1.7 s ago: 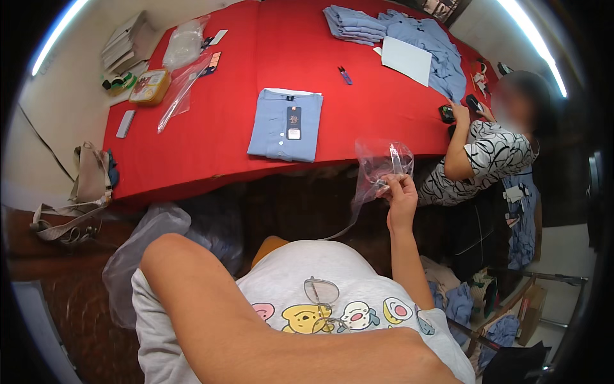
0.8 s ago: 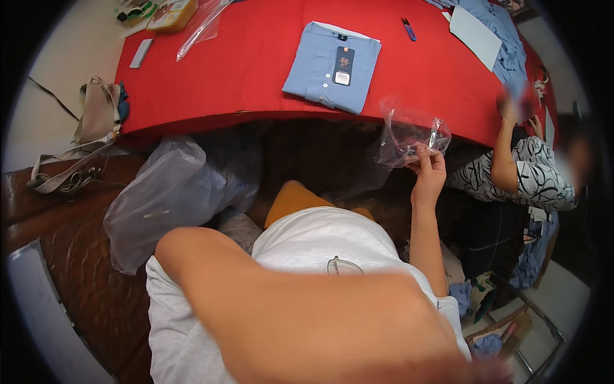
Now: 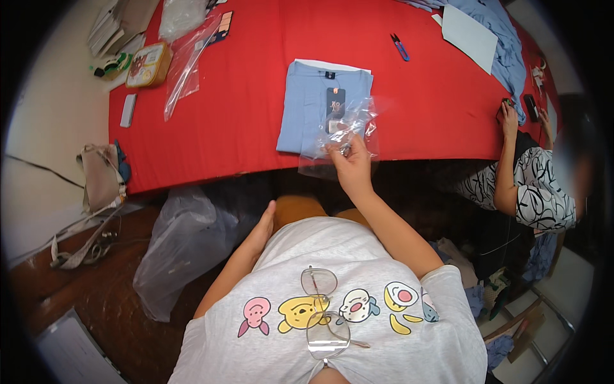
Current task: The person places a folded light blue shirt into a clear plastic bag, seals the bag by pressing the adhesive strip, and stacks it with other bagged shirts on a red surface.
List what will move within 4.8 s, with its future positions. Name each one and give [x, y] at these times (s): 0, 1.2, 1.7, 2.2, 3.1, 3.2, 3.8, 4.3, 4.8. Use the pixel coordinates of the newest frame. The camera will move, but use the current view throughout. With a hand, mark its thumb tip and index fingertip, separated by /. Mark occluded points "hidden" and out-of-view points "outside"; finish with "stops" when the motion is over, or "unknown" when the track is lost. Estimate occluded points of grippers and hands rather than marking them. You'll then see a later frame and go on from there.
folded light blue shirt with tag: [324, 108] [324, 108] [324, 108] [324, 108] [324, 108] [324, 108] [324, 108] [324, 108] [323, 132]
clear plastic bag: [341, 139] [327, 132] [323, 114] [332, 140] [321, 194] [318, 192] [315, 163] [313, 149] [324, 173]
left hand: [277, 208]/[275, 203] [297, 131]/[287, 116] [305, 134]/[296, 134] [306, 156]/[304, 140] [290, 189]/[287, 199] [288, 186]/[284, 195] [283, 148]/[284, 153] [295, 124]/[295, 118] [325, 107]/[327, 90]
right hand: [328, 148]/[333, 146] [375, 119]/[371, 111] [399, 124]/[401, 115] [363, 119]/[360, 111] [357, 208]/[349, 192] [358, 208]/[351, 197] [338, 189]/[337, 168] [338, 180]/[339, 173] [355, 185]/[355, 182]

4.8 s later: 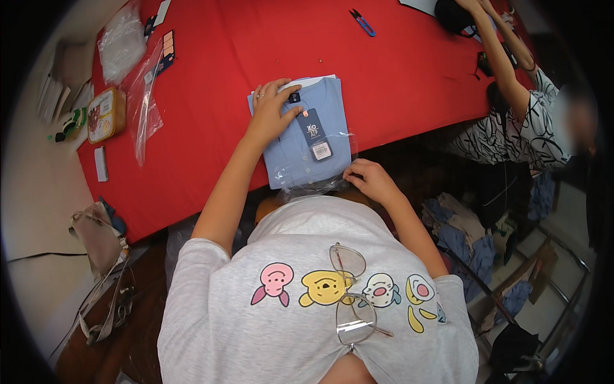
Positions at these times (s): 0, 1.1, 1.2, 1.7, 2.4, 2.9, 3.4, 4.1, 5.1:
clear plastic bag: [315, 173] [321, 180] [319, 179] [325, 178] [313, 180] [301, 180] [302, 161] [271, 220] [160, 115]
left hand: [299, 106]/[297, 86] [293, 195]/[289, 194] [291, 195]/[286, 194] [295, 195]/[295, 191] [285, 170]/[282, 165] [265, 176]/[262, 173] [279, 132]/[276, 128] [280, 238]/[243, 212] [140, 131]/[140, 120]
right hand: [349, 178]/[347, 174] [356, 171]/[355, 167] [355, 171]/[354, 168] [356, 165]/[355, 160] [320, 170]/[311, 140] [300, 151]/[297, 148] [336, 140]/[334, 122] [280, 217]/[273, 217] [169, 90]/[165, 86]

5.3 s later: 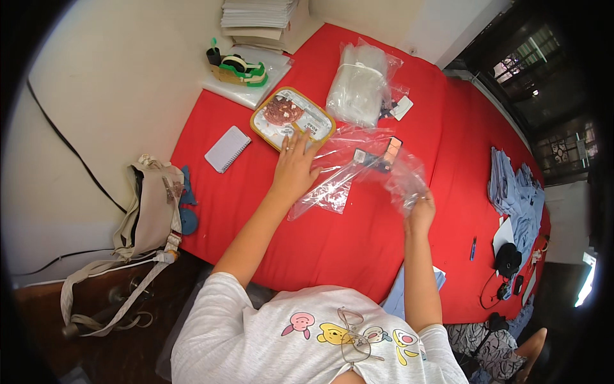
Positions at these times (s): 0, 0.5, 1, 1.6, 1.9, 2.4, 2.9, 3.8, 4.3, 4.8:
clear plastic bag: [406, 182] [401, 124] hidden hidden hidden hidden hidden hidden hidden hidden
clear plastic bag: [338, 171] [338, 171] [338, 171] [338, 171] [338, 176] [425, 278] [427, 351] [387, 313] [379, 312] [376, 305]
left hand: [318, 162]/[320, 140] [310, 138]/[306, 130] [308, 133]/[305, 124] [318, 158]/[320, 136] [318, 156]/[316, 129] [418, 270]/[431, 250] [430, 351]/[446, 330] [377, 315]/[374, 310] [368, 309]/[369, 308] [368, 288]/[365, 289]
right hand: [417, 191]/[416, 180] [393, 146]/[400, 129] [288, 131]/[289, 117] [381, 138]/[384, 126] [380, 163]/[384, 161] [463, 289]/[457, 285] [454, 349]/[448, 345] [413, 319]/[412, 315] [409, 315]/[410, 312] [406, 314]/[408, 311]

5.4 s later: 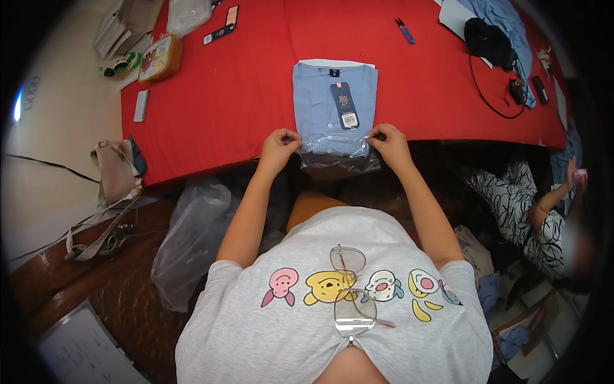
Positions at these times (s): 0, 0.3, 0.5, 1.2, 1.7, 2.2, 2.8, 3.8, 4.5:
left hand: [297, 140]/[297, 139] [282, 139]/[282, 137] [289, 125]/[288, 123] [293, 153]/[292, 147] [281, 142]/[282, 139] [296, 142]/[294, 142] [289, 136]/[286, 138] [301, 111]/[299, 108] [302, 109]/[297, 107]
right hand: [369, 141]/[372, 137] [364, 147]/[367, 143] [365, 142]/[368, 139] [366, 143]/[369, 139] [362, 142]/[366, 139] [367, 146]/[368, 134] [371, 143]/[370, 138] [370, 107]/[372, 106] [374, 133]/[376, 132]

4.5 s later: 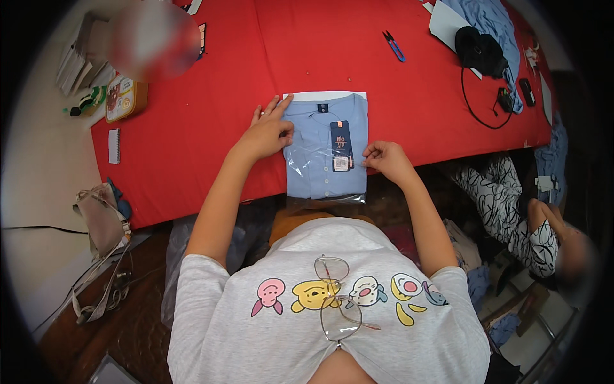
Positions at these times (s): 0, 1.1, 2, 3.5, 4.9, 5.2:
folded light blue shirt with tag: [326, 146] [325, 146] [326, 145] [283, 94] [304, 93] [285, 96]
clear plastic bag: [326, 173] [326, 175] [327, 161] [289, 118] [314, 110] [291, 108]
left hand: [289, 142]/[284, 140] [295, 150]/[289, 152] [283, 119]/[280, 118] [265, 189]/[263, 184] [302, 114]/[299, 95] [292, 151]/[290, 134]
right hand: [365, 160]/[366, 158] [337, 118]/[339, 110] [354, 125]/[359, 122] [345, 185]/[334, 180] [309, 88]/[304, 63] [317, 132]/[299, 107]

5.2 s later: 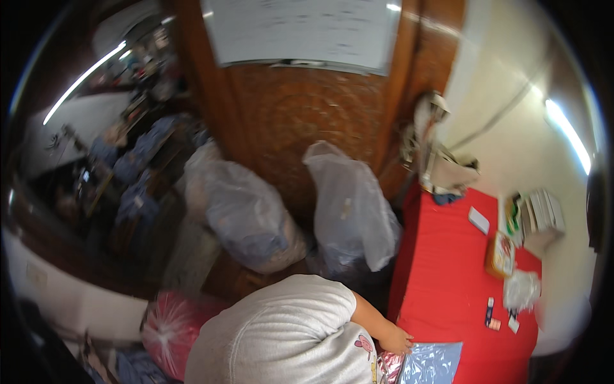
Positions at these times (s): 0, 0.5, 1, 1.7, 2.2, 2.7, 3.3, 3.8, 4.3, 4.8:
folded light blue shirt with tag: [431, 365] [428, 356] [431, 360] [424, 362] [418, 368] [413, 367] stops
left hand: [390, 352]/[401, 355] [373, 342]/[378, 338] [379, 358]/[386, 356] [386, 352]/[397, 354] [414, 351]/[411, 350] [419, 347]/[418, 344] [408, 370]/[425, 374] [419, 376]/[436, 379] [419, 375]/[435, 378] [406, 340]/[411, 337]
right hand: [402, 379]/[421, 372] [380, 346]/[393, 337] [386, 345]/[395, 338] outside outside outside [397, 373]/outside [410, 374]/outside [411, 369]/[426, 380] [380, 362]/[408, 371]

